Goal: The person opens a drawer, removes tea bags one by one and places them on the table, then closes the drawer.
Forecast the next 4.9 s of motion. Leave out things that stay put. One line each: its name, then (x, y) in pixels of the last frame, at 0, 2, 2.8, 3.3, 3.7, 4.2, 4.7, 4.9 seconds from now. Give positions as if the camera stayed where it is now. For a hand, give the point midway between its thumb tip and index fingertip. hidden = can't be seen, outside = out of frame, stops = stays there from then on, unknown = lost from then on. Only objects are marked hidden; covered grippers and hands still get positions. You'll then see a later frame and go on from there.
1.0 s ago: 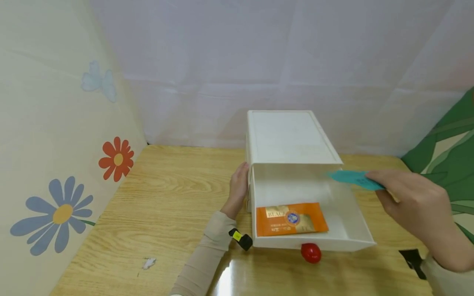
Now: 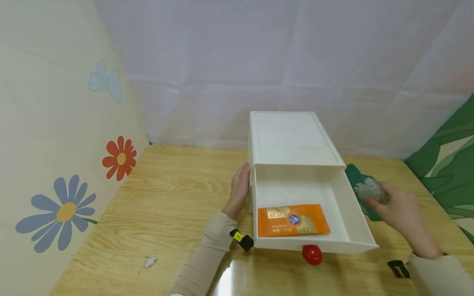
dark teal tea bag: (367, 192) (367, 215) (363, 208) stops
right hand: (381, 194) (380, 208) (379, 185) (376, 181) (369, 183) (338, 198) (320, 206) (315, 207)

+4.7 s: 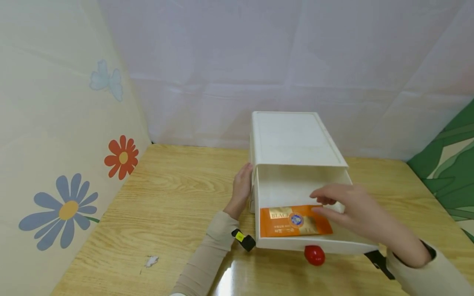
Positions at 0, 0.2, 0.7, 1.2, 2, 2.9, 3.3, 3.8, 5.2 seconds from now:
orange tea bag: (295, 221) (295, 221) (295, 221) (295, 221) (296, 227) (296, 227) (298, 227) (301, 228) (317, 204)
right hand: (322, 206) (317, 208) (309, 212) (307, 214) (306, 221) (307, 228) (310, 229) (315, 232) (335, 213)

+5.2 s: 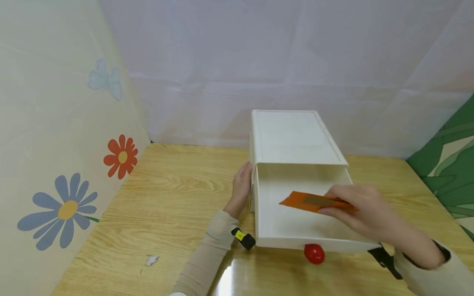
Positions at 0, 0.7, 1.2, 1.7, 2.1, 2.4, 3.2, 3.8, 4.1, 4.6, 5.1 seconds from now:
orange tea bag: (317, 203) hidden (391, 174) (395, 199) (388, 205) (386, 211) (381, 195) (380, 197) (380, 186) stops
right hand: (335, 212) (380, 196) (403, 183) (401, 198) (389, 204) (387, 207) (394, 200) (398, 202) (394, 200) (388, 184) (377, 194)

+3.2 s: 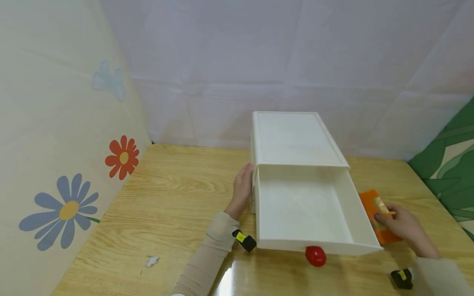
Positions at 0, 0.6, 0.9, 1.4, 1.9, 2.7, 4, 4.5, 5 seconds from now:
white drawer with red knob: (310, 210) (310, 210) (310, 210) (310, 210) (310, 210) (310, 210) (310, 202) (307, 194) (306, 186)
right hand: (391, 211) (395, 213) (391, 211) (386, 196) (375, 208) (331, 269) (322, 248) (317, 227) (315, 209)

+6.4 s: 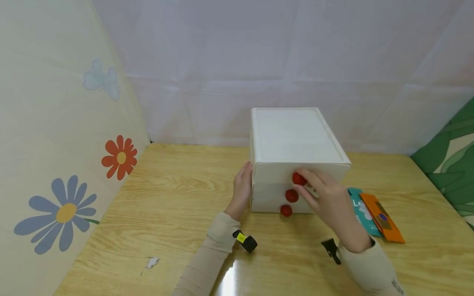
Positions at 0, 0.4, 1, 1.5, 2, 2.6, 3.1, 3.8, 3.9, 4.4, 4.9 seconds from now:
white drawer with red knob: (293, 193) (293, 193) (293, 193) (293, 193) (294, 196) (295, 199) (296, 203) (297, 207) (297, 208) (298, 210) (299, 213)
right hand: (307, 180) (309, 196) (294, 198) (299, 198) (300, 206) (300, 213) (301, 220) (304, 232) (304, 234) (305, 238) (304, 247)

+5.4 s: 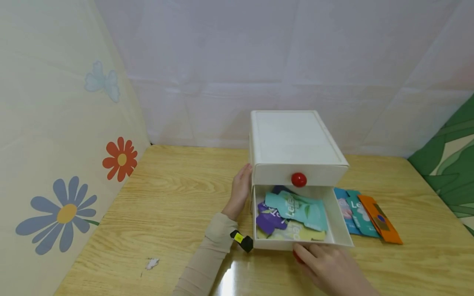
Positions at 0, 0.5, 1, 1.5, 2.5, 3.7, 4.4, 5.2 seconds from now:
white drawer with red knob: (298, 217) (300, 221) (301, 224) stops
mint green tea bag: (297, 210) (297, 210) (297, 210) (297, 210) (297, 210) (295, 224) (294, 218) (297, 219)
right hand: (301, 258) (306, 272) (304, 295) outside (325, 236) (306, 230) (309, 222) (311, 222)

